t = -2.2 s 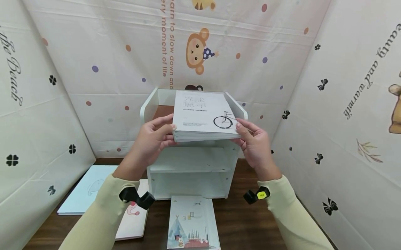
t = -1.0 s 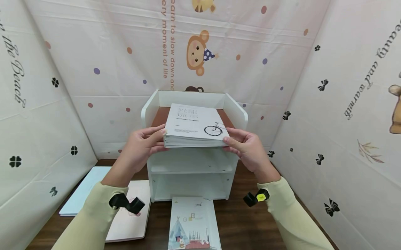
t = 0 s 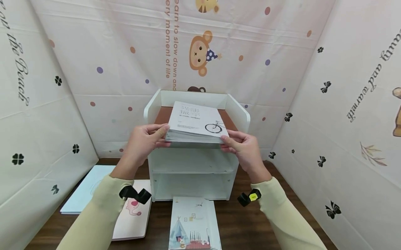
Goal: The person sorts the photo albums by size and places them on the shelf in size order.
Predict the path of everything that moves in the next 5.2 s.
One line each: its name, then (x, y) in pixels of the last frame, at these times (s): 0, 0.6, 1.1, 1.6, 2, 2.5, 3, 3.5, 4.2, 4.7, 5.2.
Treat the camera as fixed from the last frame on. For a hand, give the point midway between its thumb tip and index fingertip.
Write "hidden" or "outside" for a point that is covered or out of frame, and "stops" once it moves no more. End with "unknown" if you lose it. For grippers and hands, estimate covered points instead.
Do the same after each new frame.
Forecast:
left hand: (170, 127) (170, 128) (169, 136) (169, 136) (168, 137) (167, 137) (168, 135) (166, 136) (165, 154) (164, 169) (161, 179)
right hand: (224, 135) (224, 135) (224, 137) (223, 138) (224, 139) (224, 139) (223, 137) (222, 138) (216, 147) (205, 162) (200, 172)

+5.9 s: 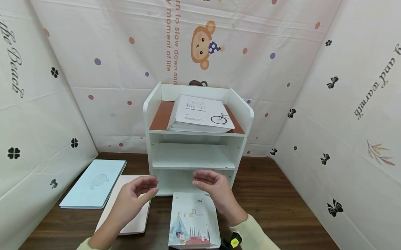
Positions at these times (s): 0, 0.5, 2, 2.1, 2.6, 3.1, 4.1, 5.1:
left hand: (158, 186) (157, 191) (148, 205) (147, 205) (145, 207) (139, 209) (124, 209) (120, 211)
right hand: (195, 180) (194, 184) (186, 198) (186, 198) (183, 202) (181, 203) (172, 207) (164, 209)

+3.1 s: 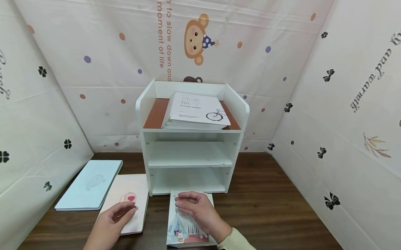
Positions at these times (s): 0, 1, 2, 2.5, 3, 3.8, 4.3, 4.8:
left hand: (136, 209) (120, 210) (117, 211) (117, 212) (120, 211) stops
right hand: (177, 202) (168, 206) (161, 209) (157, 209) (153, 211) (146, 212) (144, 213) (143, 212)

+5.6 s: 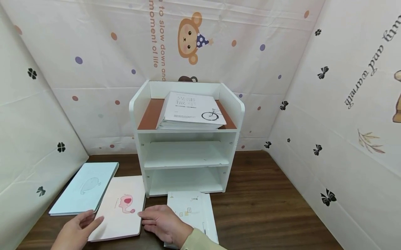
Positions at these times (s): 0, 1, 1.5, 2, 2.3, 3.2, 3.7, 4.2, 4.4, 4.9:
right hand: (138, 216) (138, 214) (136, 214) (136, 212) (137, 210) (135, 205) (134, 205) (134, 204) (134, 205) (132, 208)

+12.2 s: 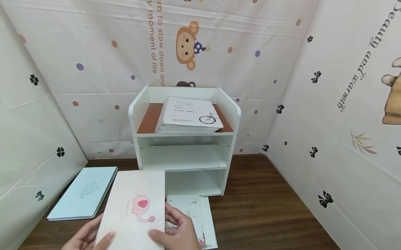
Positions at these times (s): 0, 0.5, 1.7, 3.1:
pink elephant albums: (133, 210) (139, 208) (152, 204) (163, 196)
left hand: (108, 223) (115, 220) (130, 214) (144, 204)
right hand: (154, 218) (160, 215) (174, 209) (184, 203)

